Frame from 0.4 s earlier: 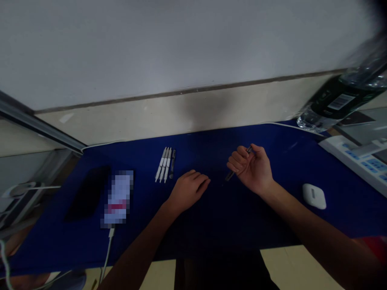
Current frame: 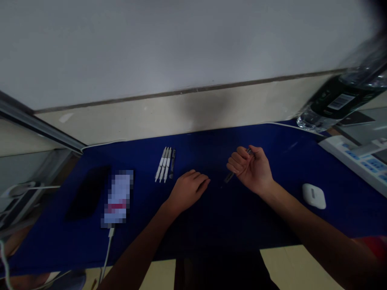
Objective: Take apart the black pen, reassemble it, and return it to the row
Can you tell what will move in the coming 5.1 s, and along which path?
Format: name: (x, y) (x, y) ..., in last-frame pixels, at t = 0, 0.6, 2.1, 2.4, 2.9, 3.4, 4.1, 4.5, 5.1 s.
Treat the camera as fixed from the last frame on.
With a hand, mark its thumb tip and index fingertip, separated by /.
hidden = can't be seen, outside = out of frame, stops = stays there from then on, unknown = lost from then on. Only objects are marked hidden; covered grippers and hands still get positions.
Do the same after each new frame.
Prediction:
black pen: (237, 167) (238, 166) (237, 165) (238, 165) (239, 164) (238, 165) (234, 166) (227, 170) (207, 167)
left hand: (209, 181)/(208, 183) (209, 181)/(209, 182) (209, 181)/(209, 182) (209, 181)/(209, 182) (209, 181)/(209, 182) (209, 181)/(208, 182) (215, 185)/(213, 188) (220, 190)/(214, 191) (201, 173)/(200, 171)
right hand: (248, 147)/(252, 159) (250, 146)/(253, 159) (250, 147)/(253, 159) (252, 146)/(255, 158) (253, 146)/(255, 158) (252, 145)/(254, 159) (245, 146)/(249, 160) (242, 146)/(238, 163) (224, 162)/(217, 158)

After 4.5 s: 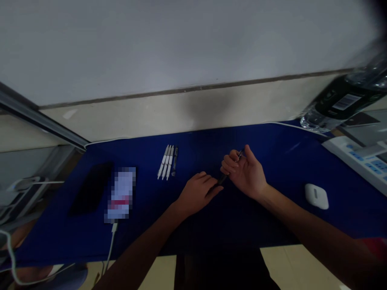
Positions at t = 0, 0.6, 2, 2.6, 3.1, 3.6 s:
black pen: (230, 168) (210, 165) (200, 167) (189, 162) (182, 161) (178, 160)
left hand: (223, 188)/(216, 189) (203, 171)/(202, 169) (211, 180)/(210, 172) (203, 174)/(201, 170) (189, 168)/(188, 169) (183, 168)/(180, 165)
right hand: (245, 145)/(241, 161) (227, 160)/(220, 157) (214, 177)/(213, 179) stops

